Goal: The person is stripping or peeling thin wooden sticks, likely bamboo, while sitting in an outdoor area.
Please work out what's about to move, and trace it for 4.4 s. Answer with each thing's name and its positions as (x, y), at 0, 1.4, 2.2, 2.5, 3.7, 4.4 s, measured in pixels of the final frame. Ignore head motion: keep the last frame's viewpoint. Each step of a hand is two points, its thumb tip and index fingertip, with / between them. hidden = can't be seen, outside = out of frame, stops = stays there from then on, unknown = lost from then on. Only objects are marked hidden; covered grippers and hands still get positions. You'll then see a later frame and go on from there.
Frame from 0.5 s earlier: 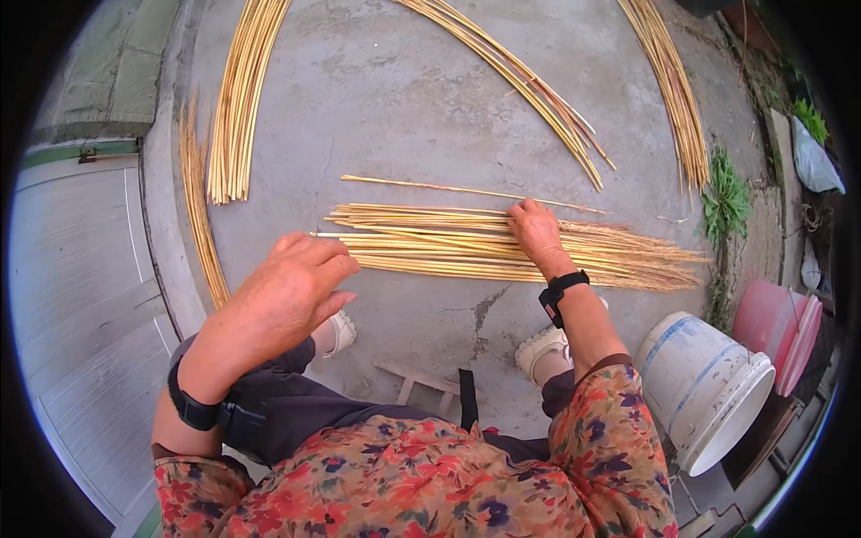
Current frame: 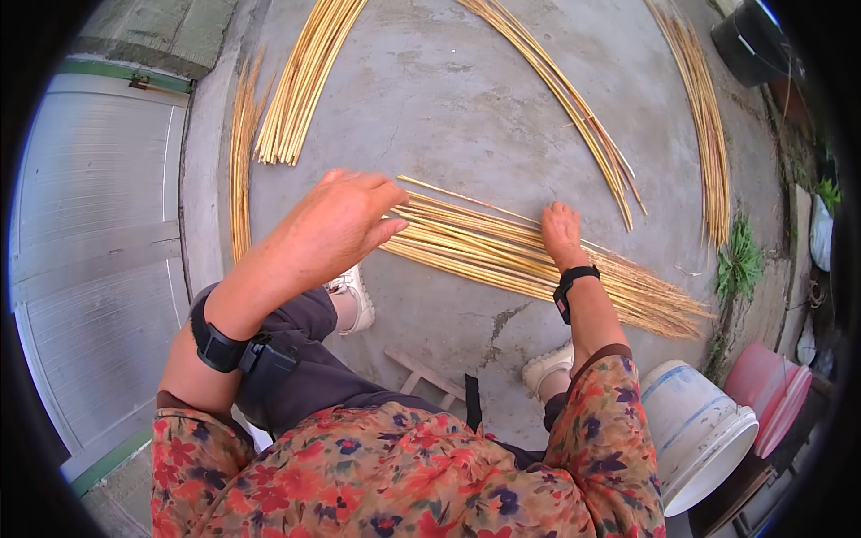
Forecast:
thin dried reed stalk: (518, 217) (508, 336) (511, 254) (495, 348) (526, 362) (532, 363)
left hand: (400, 222)/(404, 198) (488, 340)/(511, 350) (301, 178)/(349, 174) (374, 251)/(429, 253) (362, 225)/(391, 228) (377, 215)/(394, 215)
right hand: (548, 222)/(548, 220) (555, 303)/(523, 292) (641, 304)/(638, 296) (518, 326)/(522, 301) (547, 327)/(548, 315) (529, 337)/(526, 329)

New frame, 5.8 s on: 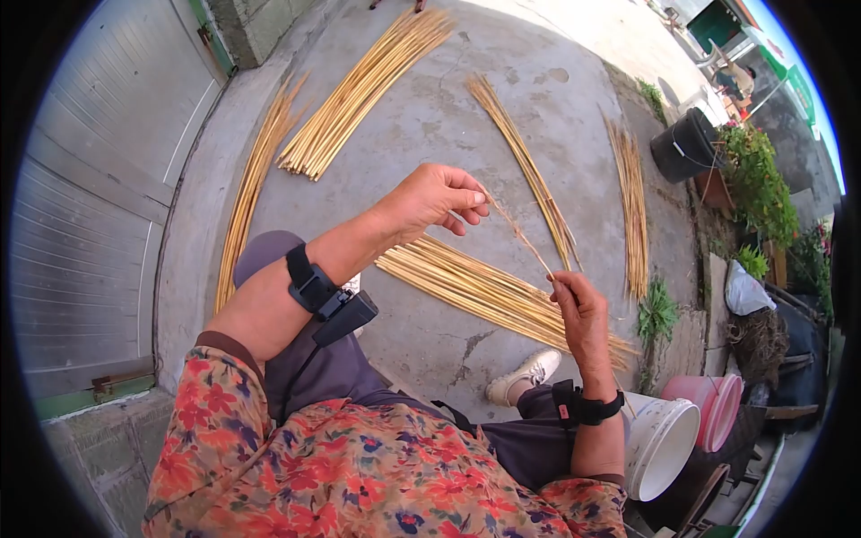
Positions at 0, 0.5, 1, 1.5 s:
left hand: (481, 196)/(485, 200) (469, 205)/(468, 205) (495, 213)/(497, 220) (492, 215)/(494, 220)

